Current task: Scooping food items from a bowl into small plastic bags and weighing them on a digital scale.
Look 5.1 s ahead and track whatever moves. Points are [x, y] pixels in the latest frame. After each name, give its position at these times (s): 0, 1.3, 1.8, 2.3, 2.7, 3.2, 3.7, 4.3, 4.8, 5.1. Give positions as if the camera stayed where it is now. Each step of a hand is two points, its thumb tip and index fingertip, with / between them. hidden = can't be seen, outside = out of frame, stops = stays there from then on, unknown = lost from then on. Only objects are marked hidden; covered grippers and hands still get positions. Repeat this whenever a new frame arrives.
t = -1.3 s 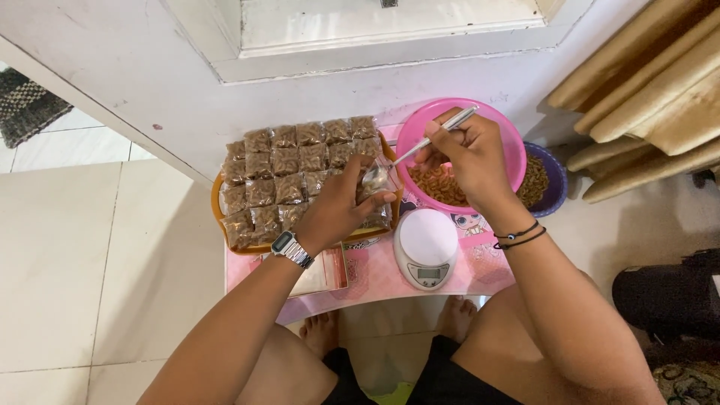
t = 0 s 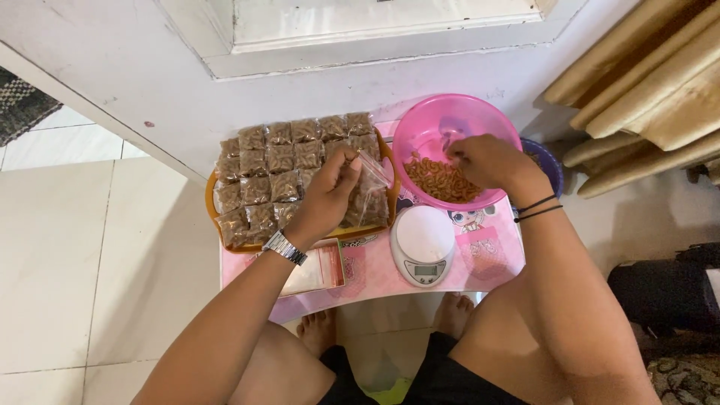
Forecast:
small clear zip bag of brown food: [364, 180] [378, 195] [381, 194] [378, 191] [379, 182] [379, 185] [386, 196] [391, 204] [388, 199] [420, 228]
left hand: [352, 160]/[362, 171] [383, 181]/[385, 185] [377, 178]/[379, 180] [372, 172]/[376, 175] [391, 190]/[382, 172] [380, 195]/[373, 161] [386, 206]/[387, 167] [397, 212]/[378, 209] [389, 207]/[380, 206] [382, 224]/[377, 204]
right hand: [459, 161]/[450, 160] [388, 193]/[390, 188] [390, 191]/[391, 192] [396, 189]/[392, 188] [403, 172]/[391, 169] [408, 191]/[407, 188] [395, 218]/[390, 184] [396, 213]/[400, 204] [395, 214]/[399, 202] [431, 228]/[428, 223]

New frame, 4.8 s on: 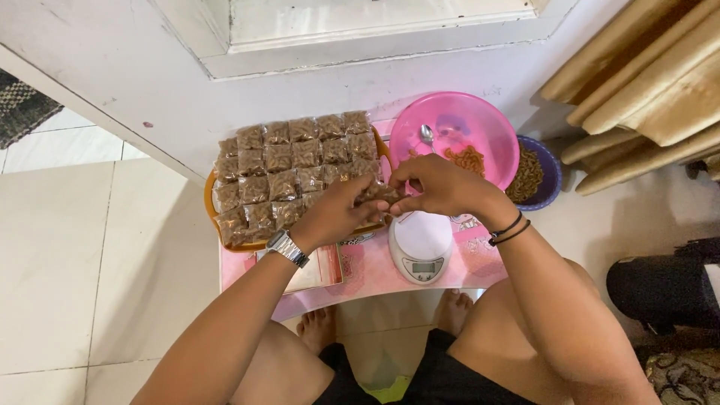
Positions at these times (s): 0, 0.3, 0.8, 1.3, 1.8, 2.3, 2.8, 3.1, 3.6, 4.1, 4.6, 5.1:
small clear zip bag of brown food: [386, 196] [418, 225] [415, 232] [415, 232] [413, 236] [368, 180] [363, 163] [357, 172] [361, 177] [366, 163] [360, 163] [362, 167]
left hand: [386, 204]/[378, 203] [380, 220]/[375, 201] [373, 226]/[373, 209] [372, 225]/[372, 214] [347, 203]/[360, 196] [343, 173]/[346, 177] [346, 171]/[356, 172] [345, 179]/[353, 177] [355, 188]/[351, 153] [366, 183]/[358, 151] [359, 175]/[352, 149] [366, 181]/[355, 146]
right hand: [393, 210]/[397, 199] [429, 225]/[426, 219] [430, 223]/[425, 216] [424, 226]/[412, 220] [402, 220]/[394, 221] [393, 180]/[386, 147] [377, 180]/[370, 135] [370, 183]/[364, 160] [373, 168]/[372, 165] [379, 157]/[391, 127] [365, 169]/[360, 148] [367, 163]/[360, 142]

